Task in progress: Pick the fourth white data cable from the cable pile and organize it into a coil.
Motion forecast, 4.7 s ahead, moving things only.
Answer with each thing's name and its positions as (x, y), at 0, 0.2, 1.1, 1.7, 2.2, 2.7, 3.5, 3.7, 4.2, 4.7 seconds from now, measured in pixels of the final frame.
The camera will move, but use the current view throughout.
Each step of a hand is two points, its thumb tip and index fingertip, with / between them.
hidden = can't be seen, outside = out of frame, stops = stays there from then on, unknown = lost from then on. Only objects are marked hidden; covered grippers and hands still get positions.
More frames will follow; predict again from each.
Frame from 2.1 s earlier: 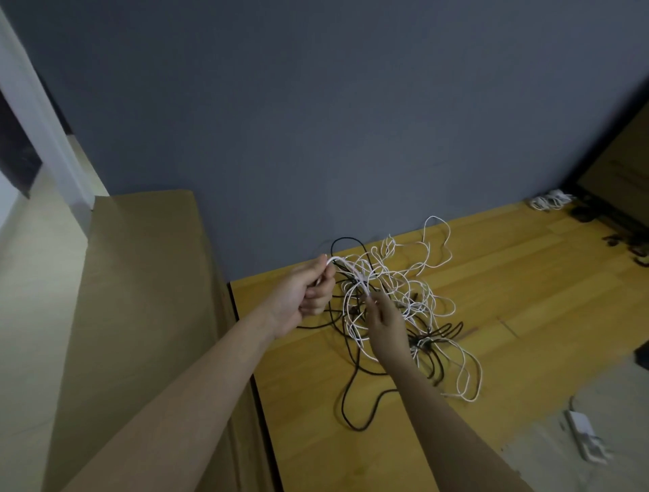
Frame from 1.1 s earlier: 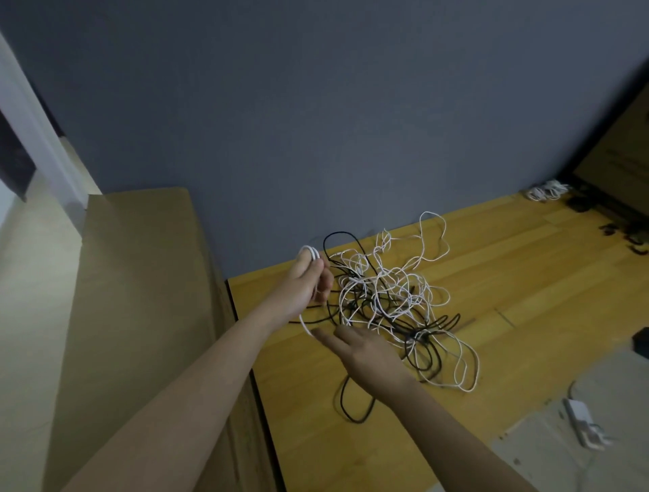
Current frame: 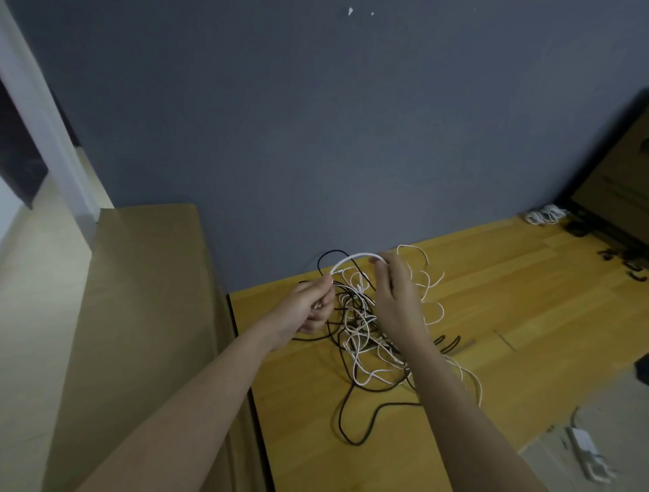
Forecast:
white data cable: (340, 269) (336, 283) (326, 291) (325, 286) (319, 296) (320, 293) (328, 307) (343, 303) (338, 311) (341, 312)
left hand: (333, 274)/(326, 304) (330, 276)/(315, 305) (320, 272)/(311, 293) (319, 267)/(312, 290) (321, 276)/(320, 291) (328, 278)/(330, 292) (332, 294)/(337, 319) (344, 288)/(336, 316) (335, 291)/(316, 325) (341, 287)/(327, 325)
right hand: (377, 260)/(366, 261) (370, 287)/(356, 293) (356, 343)/(345, 343) (355, 331)/(351, 327) (337, 359)/(336, 355) (338, 348)/(334, 346) (365, 333)/(362, 343) (383, 316)/(375, 332) (377, 298)/(368, 312) (370, 318)/(371, 326)

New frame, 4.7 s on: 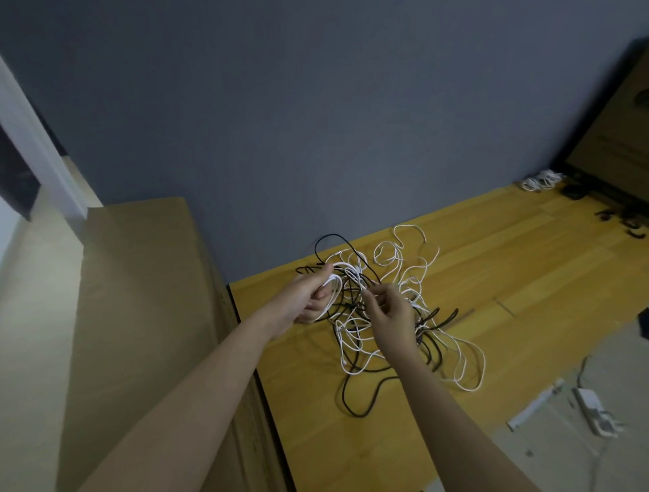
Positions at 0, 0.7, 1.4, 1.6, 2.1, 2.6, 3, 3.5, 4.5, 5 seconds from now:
white data cable: (333, 286) (326, 288) (323, 283) (324, 283) (307, 257) (318, 265) (316, 276) (318, 287) (320, 277) (328, 258)
left hand: (330, 261)/(318, 298) (318, 274)/(312, 294) (314, 269)/(312, 287) (316, 266)/(310, 286) (303, 254)/(310, 277) (309, 255)/(307, 276) (318, 255)/(321, 279) (321, 249)/(329, 272) (336, 282)/(328, 292) (330, 266)/(326, 290)
right hand: (363, 291)/(364, 298) (354, 309)/(345, 312) (350, 306)/(348, 313) (346, 324)/(338, 330) (390, 242)/(376, 239) (355, 304)/(360, 308) (332, 333)/(337, 334) (324, 343)/(315, 333) (391, 262)/(379, 267) (390, 211)/(383, 216)

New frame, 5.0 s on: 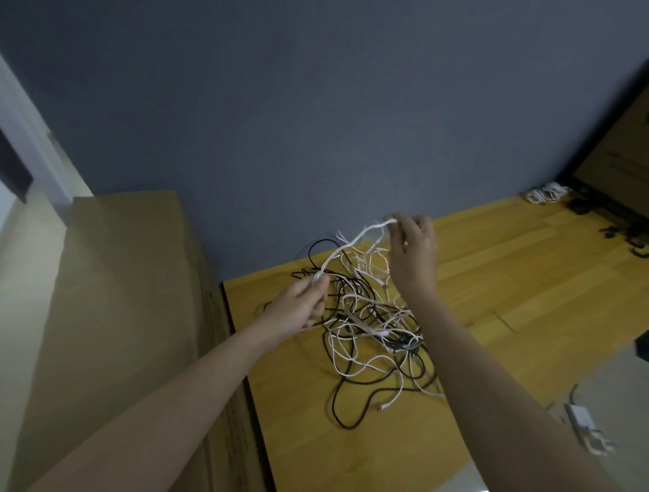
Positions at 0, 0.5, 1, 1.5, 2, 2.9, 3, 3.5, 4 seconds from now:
white data cable: (327, 266) (316, 267) (326, 280) (308, 277) (300, 270) (336, 277) (336, 298) (309, 274) (313, 283)
left hand: (329, 275)/(323, 300) (314, 270)/(303, 299) (318, 265)/(305, 298) (312, 270)/(313, 283) (316, 269)/(318, 295) (343, 280)/(330, 308) (337, 277)/(324, 308) (312, 267)/(314, 281) (335, 290)/(325, 305)
right hand: (394, 221)/(387, 224) (365, 258)/(367, 273) (358, 280)/(356, 287) (335, 335)/(334, 343) (329, 344)/(315, 328) (357, 234)/(357, 237) (342, 272)/(341, 288) (320, 353)/(317, 348) (350, 310)/(352, 308)

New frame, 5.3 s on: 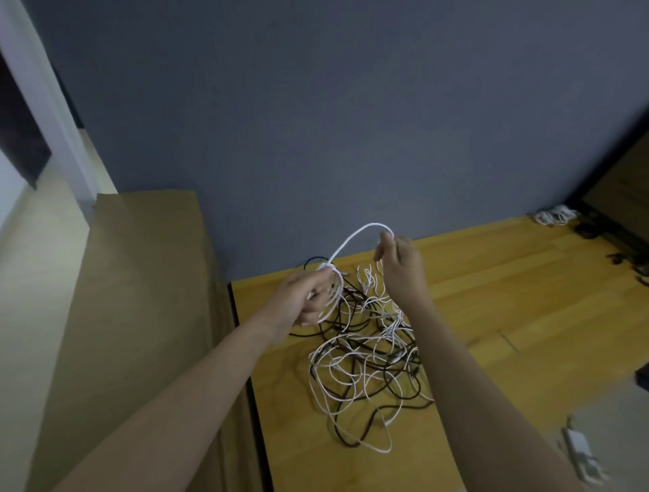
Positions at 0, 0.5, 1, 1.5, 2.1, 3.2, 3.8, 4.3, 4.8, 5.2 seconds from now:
white data cable: (331, 279) (321, 279) (319, 275) (363, 274) (400, 135) (465, 219) (469, 288) (490, 311) (487, 285) (629, 290)
left hand: (329, 270)/(313, 294) (333, 270)/(327, 286) (342, 280)/(336, 304) (390, 291)/(354, 289) (413, 113)/(390, 149) (501, 204)/(507, 233) (490, 297)/(469, 301) (505, 275)/(502, 324) (457, 251)/(466, 282) (641, 267)/(618, 281)
right hand: (385, 230)/(373, 259) (332, 355)/(336, 351) (355, 341)/(352, 334) (377, 283)/(383, 280) (503, 151)/(481, 160) (482, 329)/(479, 323) (540, 320)/(531, 311) (491, 284)/(468, 284) (516, 267)/(507, 272) (636, 268)/(629, 267)

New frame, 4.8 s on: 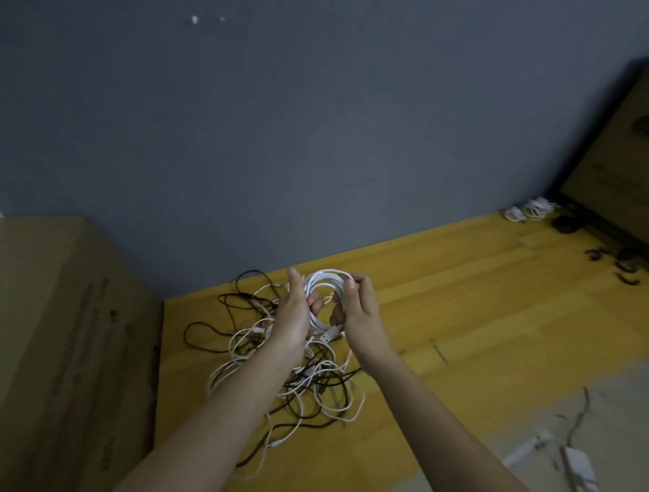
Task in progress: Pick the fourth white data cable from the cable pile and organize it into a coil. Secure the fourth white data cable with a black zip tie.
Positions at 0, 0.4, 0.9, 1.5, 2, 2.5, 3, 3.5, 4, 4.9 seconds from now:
white data cable: (327, 298) (504, 296) (567, 264) (596, 236) (617, 244) (586, 248) (582, 243) (587, 237) (592, 236) (644, 208)
black cable tie: (594, 255) (594, 255) (594, 255) (594, 255) (594, 255) (594, 254) (592, 259) (600, 242) (601, 233) (644, 189)
left hand: (294, 265)/(325, 294) (507, 271)/(498, 286) (559, 248)/(555, 257) (586, 229)/(583, 233) (608, 236)/(603, 243) (580, 239)/(567, 241) (578, 235)/(567, 238) (579, 229)/(576, 234) (584, 226)/(577, 232) (639, 196)/(632, 203)
right hand: (347, 279)/(337, 285) (516, 272)/(507, 271) (574, 264)/(574, 272) (613, 227)/(603, 239) (627, 236)/(613, 234) (606, 245)/(598, 248) (600, 253)/(589, 249) (603, 239)/(600, 234) (612, 227)/(604, 226) (641, 188)/(642, 178)

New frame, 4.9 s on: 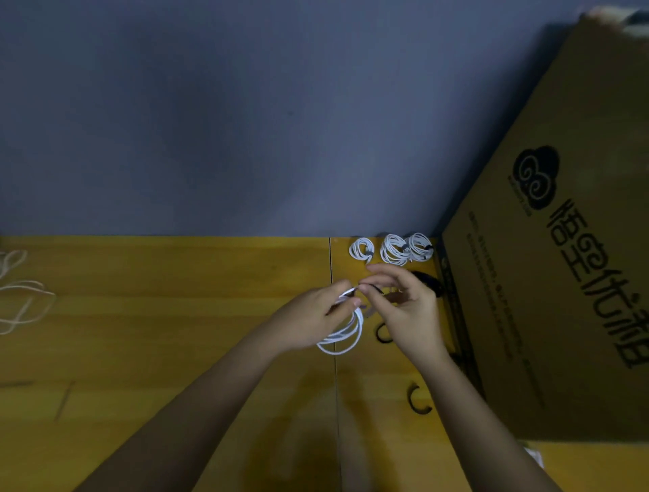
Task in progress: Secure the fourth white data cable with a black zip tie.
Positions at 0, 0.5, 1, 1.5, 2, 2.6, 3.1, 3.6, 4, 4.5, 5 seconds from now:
white data cable: (342, 325) (296, 318) (288, 296) (303, 273) (299, 295) (296, 299) (303, 297) (304, 298) (302, 306) (295, 306) (303, 303)
black cable tie: (379, 290) (351, 257) (321, 260) (325, 237) (320, 256) (318, 265) (305, 273) (305, 276) (313, 259) (308, 268) (308, 265)
left hand: (359, 300)/(347, 307) (316, 281)/(302, 297) (274, 249)/(292, 251) (269, 243)/(290, 242) (284, 252)/(286, 276) (295, 257)/(302, 271) (298, 250)/(312, 257) (298, 280)/(306, 267) (307, 276)/(301, 279) (303, 267)/(290, 262) (297, 256)/(297, 257)
right hand: (362, 288)/(365, 270) (346, 239)/(342, 245) (323, 255)/(319, 262) (341, 239)/(334, 245) (333, 255)/(330, 260) (312, 266)/(304, 262) (310, 264)/(298, 253) (314, 258)/(301, 254) (318, 252)/(317, 259) (315, 263)/(308, 269) (305, 279)/(309, 267)

